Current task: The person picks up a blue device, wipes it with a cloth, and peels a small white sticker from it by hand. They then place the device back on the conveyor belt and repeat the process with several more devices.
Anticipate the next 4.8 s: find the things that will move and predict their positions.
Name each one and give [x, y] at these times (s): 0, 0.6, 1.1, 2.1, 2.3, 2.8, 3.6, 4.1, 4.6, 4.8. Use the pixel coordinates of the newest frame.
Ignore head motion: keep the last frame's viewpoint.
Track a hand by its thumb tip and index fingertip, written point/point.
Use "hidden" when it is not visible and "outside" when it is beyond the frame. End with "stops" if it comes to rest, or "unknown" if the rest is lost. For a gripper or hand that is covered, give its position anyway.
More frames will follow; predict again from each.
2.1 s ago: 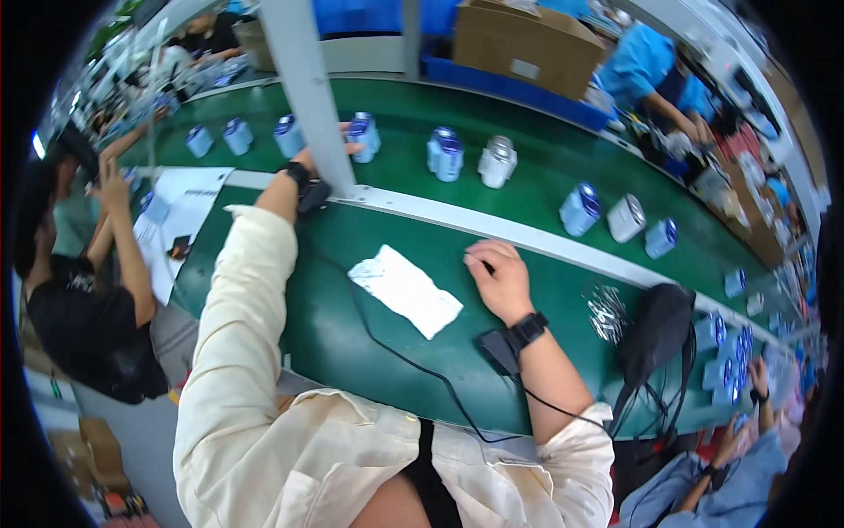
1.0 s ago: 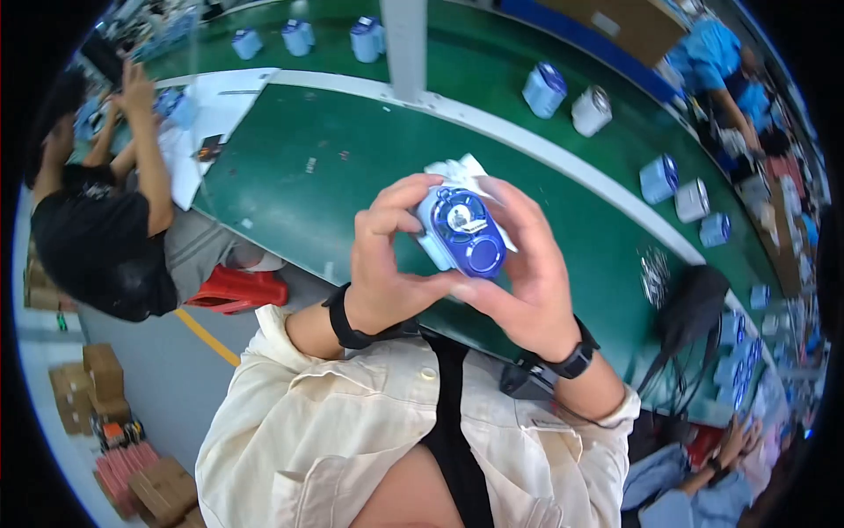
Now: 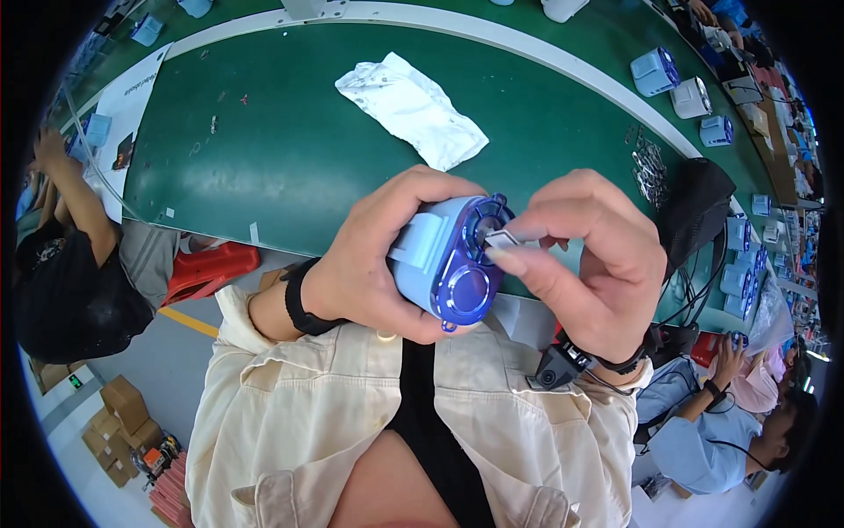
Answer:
light blue device with purple top: [451, 259] [448, 263] [443, 268] [440, 274] [446, 288] [463, 90] outside stops
light blue device with purple top: outside outside outside outside outside outside outside [377, 174] [436, 214] [442, 197]
left hand: [458, 321]/[476, 192] [454, 309]/[472, 195] [466, 320]/[468, 192] [456, 315]/[438, 208] [460, 310]/[450, 215] [457, 218]/[364, 107] [362, 127]/[300, 91] [389, 244]/[400, 101] [459, 270]/[439, 159] [455, 225]/[418, 136]
right hand: [512, 261]/[513, 230] [513, 260]/[514, 224] [518, 269]/[514, 170] [477, 260]/[423, 205] [478, 286]/[429, 230] [468, 38]/[431, 45] outside [431, 237]/[333, 77] [499, 229]/[497, 203] [505, 184]/[515, 171]

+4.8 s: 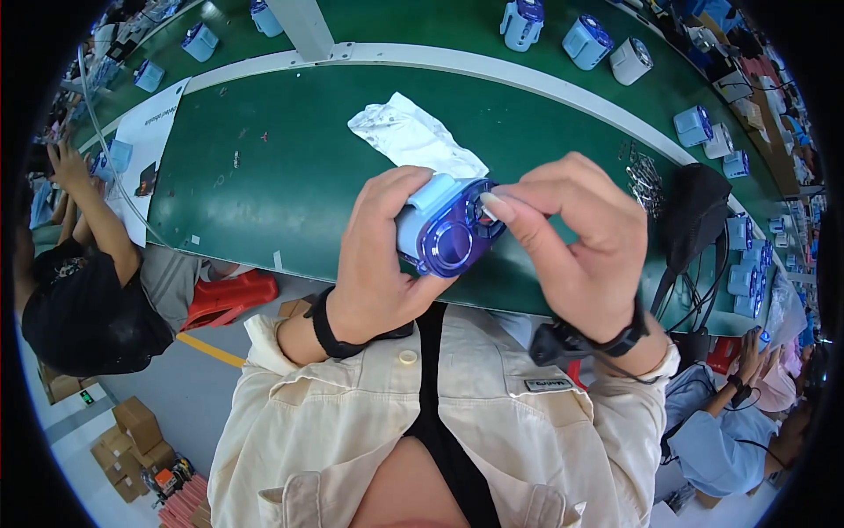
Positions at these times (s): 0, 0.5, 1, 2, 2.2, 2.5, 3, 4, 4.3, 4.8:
light blue device with purple top: [448, 226] [451, 225] [458, 241] [459, 260] [457, 256] [446, 249] [443, 245] [460, 141] [517, 21] [544, 25]
light blue device with purple top: [266, 17] [266, 17] [266, 17] [266, 17] [266, 17] [266, 17] [266, 17] [266, 17] [266, 17] outside
left hand: [463, 253]/[424, 171] [460, 233]/[419, 168] [464, 269]/[441, 185] [478, 260]/[461, 177] [473, 253]/[455, 173] [462, 250]/[417, 155] [464, 246]/[427, 160] [449, 218]/[369, 108] [393, 165]/[317, 104] [395, 172]/[328, 111]
right hand: [503, 210]/[509, 197] [489, 203]/[501, 170] [491, 216]/[456, 186] [459, 241]/[444, 204] [459, 236]/[439, 200] [471, 206]/[433, 174] [448, 221]/[423, 191] [472, 75]/[437, 87] outside outside

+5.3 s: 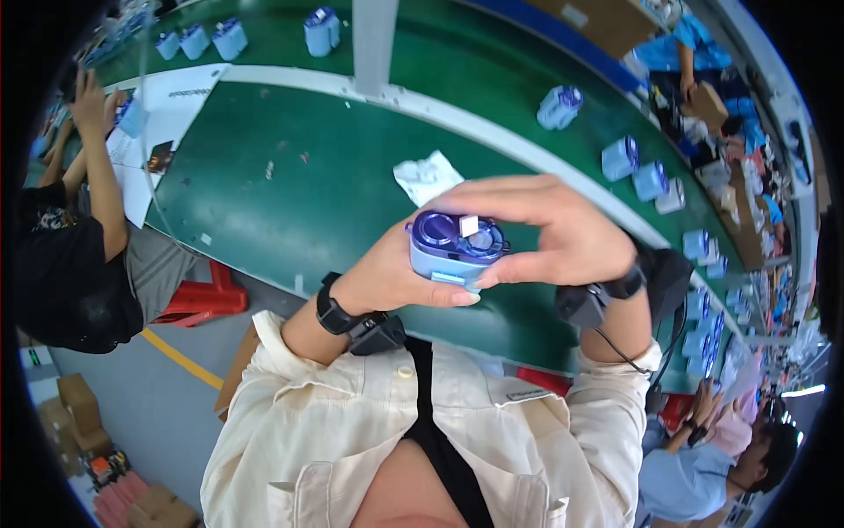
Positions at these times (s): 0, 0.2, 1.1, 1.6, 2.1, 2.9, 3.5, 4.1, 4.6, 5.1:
light blue device with purple top: [455, 248] [476, 285] [487, 283] [505, 313] [498, 313] [492, 302] [475, 316] [460, 293] [443, 303] [449, 287]
left hand: [471, 293]/[451, 182] [487, 337]/[483, 226] [472, 277]/[480, 238] [499, 314]/[491, 257] [490, 316]/[486, 262] [483, 303]/[477, 253] [481, 306]/[459, 265] [479, 352]/[458, 236] [466, 314]/[464, 259] [466, 287]/[472, 253]
right hand: [488, 285]/[447, 206] [532, 298]/[519, 247] [516, 295]/[531, 269] [539, 292]/[513, 237] [548, 298]/[493, 253] [539, 286]/[480, 237] [502, 314]/[459, 266] [491, 316]/[462, 235] [446, 349]/[440, 274] [458, 326]/[447, 256]

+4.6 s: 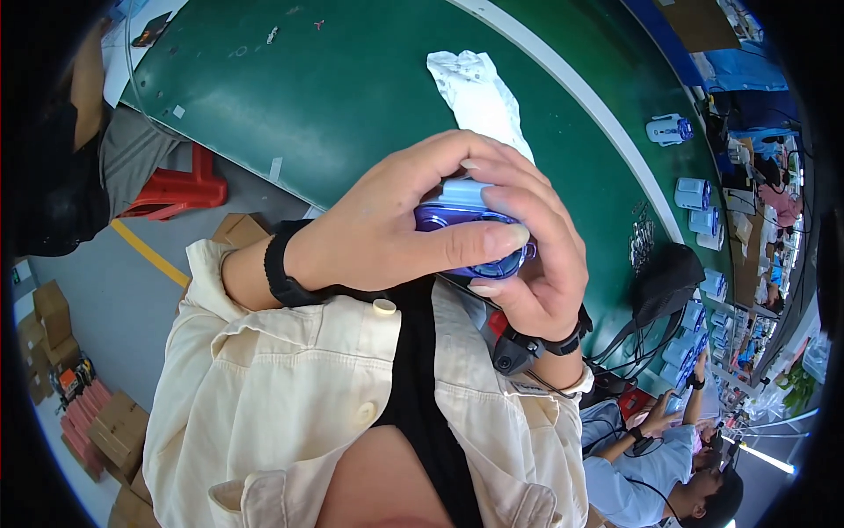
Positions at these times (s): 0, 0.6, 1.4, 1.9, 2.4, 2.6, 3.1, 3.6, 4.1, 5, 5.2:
light blue device with purple top: [472, 230] [482, 211] [606, 53] [618, 72] stops
light blue device with purple top: outside outside outside outside [472, 176] [482, 206] [494, 202] [499, 189] [488, 196] [489, 204] [494, 193]
left hand: [507, 255]/[513, 179] [514, 217]/[522, 176] [359, 29]/[375, 25] [369, 44]/[379, 35] [458, 249]/[503, 112] [479, 250]/[516, 123] [488, 224]/[517, 122] [484, 180]/[513, 114] [491, 215]/[510, 125] [487, 234]/[502, 138] [487, 223]/[497, 125]
right hand: [462, 294]/[480, 189] [484, 267]/[491, 169] [604, 40]/[631, 44] outside [522, 249]/[525, 90] [549, 243]/[564, 184] [557, 232]/[570, 211] [550, 192]/[569, 182] [568, 221]/[576, 155] [533, 201]/[517, 138] [528, 183]/[509, 124]

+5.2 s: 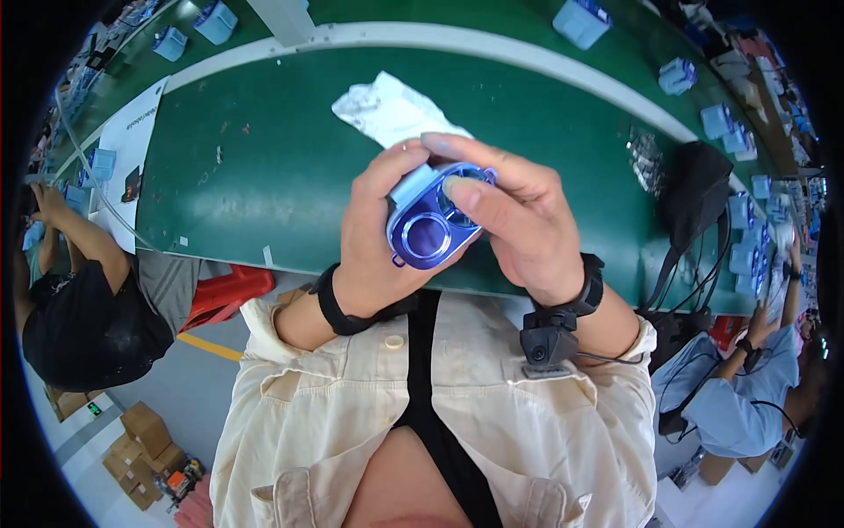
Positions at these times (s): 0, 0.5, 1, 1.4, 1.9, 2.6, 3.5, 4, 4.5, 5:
light blue device with purple top: [437, 214] outside outside stops
light blue device with purple top: [252, 18] [252, 18] outside [361, 1] [421, 176] [465, 190] [458, 204] [470, 264] [467, 267] [459, 258]
left hand: [466, 236]/[412, 148] [342, 104]/[290, 74] [343, 108]/[296, 83] [353, 109]/[309, 78] [442, 233]/[400, 108] [476, 223]/[419, 144] [488, 248]/[422, 164] [489, 276]/[474, 189] [490, 265]/[469, 198] [485, 274]/[456, 184]
right hand: [458, 189]/[422, 141] outside [311, 2]/outside [373, 7]/outside [473, 169]/[403, 109] [497, 165]/[508, 167] [495, 165]/[444, 137] [475, 241]/[422, 175] [504, 238]/[428, 204] [472, 212]/[420, 186]

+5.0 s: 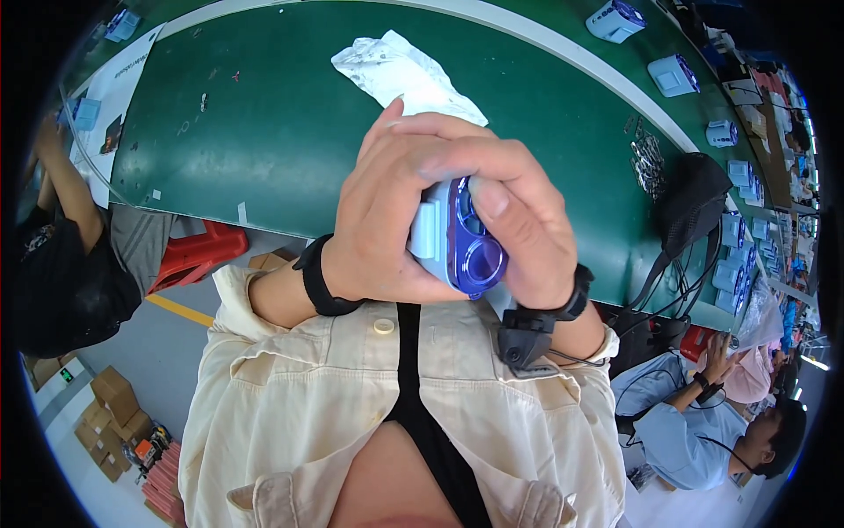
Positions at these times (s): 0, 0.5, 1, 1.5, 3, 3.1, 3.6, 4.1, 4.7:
right hand: [494, 189]/[435, 151] [509, 231]/[517, 183] [509, 226]/[516, 183] [516, 231]/[522, 185] [499, 247]/[486, 176] [503, 233]/[501, 167] [519, 224]/[523, 196] [513, 224]/[520, 196] [524, 230]/[520, 199]

